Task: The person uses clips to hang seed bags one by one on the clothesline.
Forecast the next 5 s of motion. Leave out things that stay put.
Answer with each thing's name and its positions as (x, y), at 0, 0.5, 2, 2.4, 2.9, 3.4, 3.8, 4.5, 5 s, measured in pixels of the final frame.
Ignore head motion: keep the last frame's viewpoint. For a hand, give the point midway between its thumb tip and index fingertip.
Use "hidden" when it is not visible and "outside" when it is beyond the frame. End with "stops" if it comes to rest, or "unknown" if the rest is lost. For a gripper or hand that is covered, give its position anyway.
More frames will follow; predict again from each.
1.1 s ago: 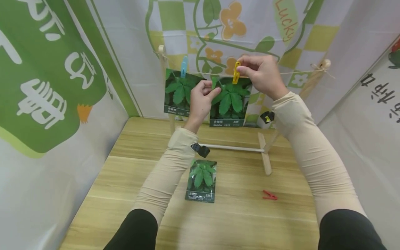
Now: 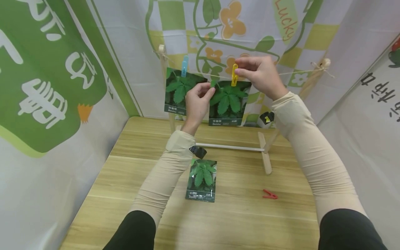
left hand: (208, 88) (206, 86) (198, 100) (193, 111) (192, 124) (191, 132) (191, 136) (191, 144) (193, 152)
right hand: (228, 69) (228, 69) (250, 107) (252, 121) (252, 136) (253, 150) (254, 158) (252, 169) (251, 177)

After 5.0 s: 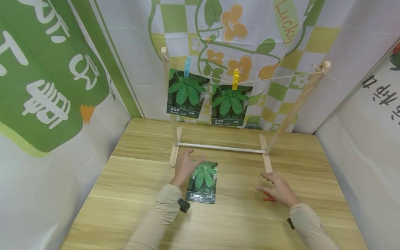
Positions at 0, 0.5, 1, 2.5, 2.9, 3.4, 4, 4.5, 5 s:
green seed bag: (202, 182) (202, 182) (203, 182) (203, 182) (202, 181) (201, 179) (200, 176) (201, 172) (202, 169)
red clip: (270, 198) (269, 195) (268, 193) (268, 191) (269, 189) (270, 187) (270, 183) (273, 179) (275, 175)
left hand: (194, 153) (195, 160) (199, 167) (193, 166) (191, 167) (190, 165) (190, 163) (189, 160) (189, 157)
right hand: (252, 179) (252, 187) (252, 192) (256, 193) (257, 191) (257, 188) (258, 183) (260, 179) (262, 174)

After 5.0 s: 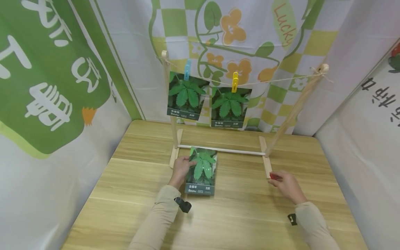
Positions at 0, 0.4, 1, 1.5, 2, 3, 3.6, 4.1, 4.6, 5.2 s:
green seed bag: (202, 171) (203, 168) (203, 162) (203, 154) (204, 147) (207, 131) (212, 126) (220, 121) (228, 119) (243, 119)
red clip: (275, 176) (278, 171) (280, 163) (283, 154) (286, 142) (292, 121) (291, 106) (291, 95) (290, 84) (290, 73)
left hand: (189, 159) (190, 156) (190, 151) (188, 144) (188, 136) (192, 121) (197, 117) (203, 111) (210, 110) (225, 109)
right hand: (262, 176) (265, 170) (267, 161) (271, 155) (275, 143) (281, 122) (281, 107) (281, 96) (281, 84) (282, 73)

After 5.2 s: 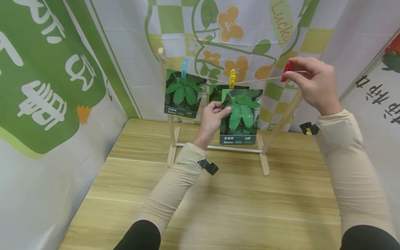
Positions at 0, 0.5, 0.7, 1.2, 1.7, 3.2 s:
green seed bag: (240, 117) (254, 117) (259, 117) (273, 113) (275, 107) (268, 107)
red clip: (287, 71) (285, 66) (285, 65) (281, 69) (281, 73) (278, 80)
left hand: (222, 107) (235, 106) (240, 106) (251, 105) (252, 101) (242, 104)
right hand: (279, 71) (279, 63) (278, 61) (273, 64) (274, 68) (271, 76)

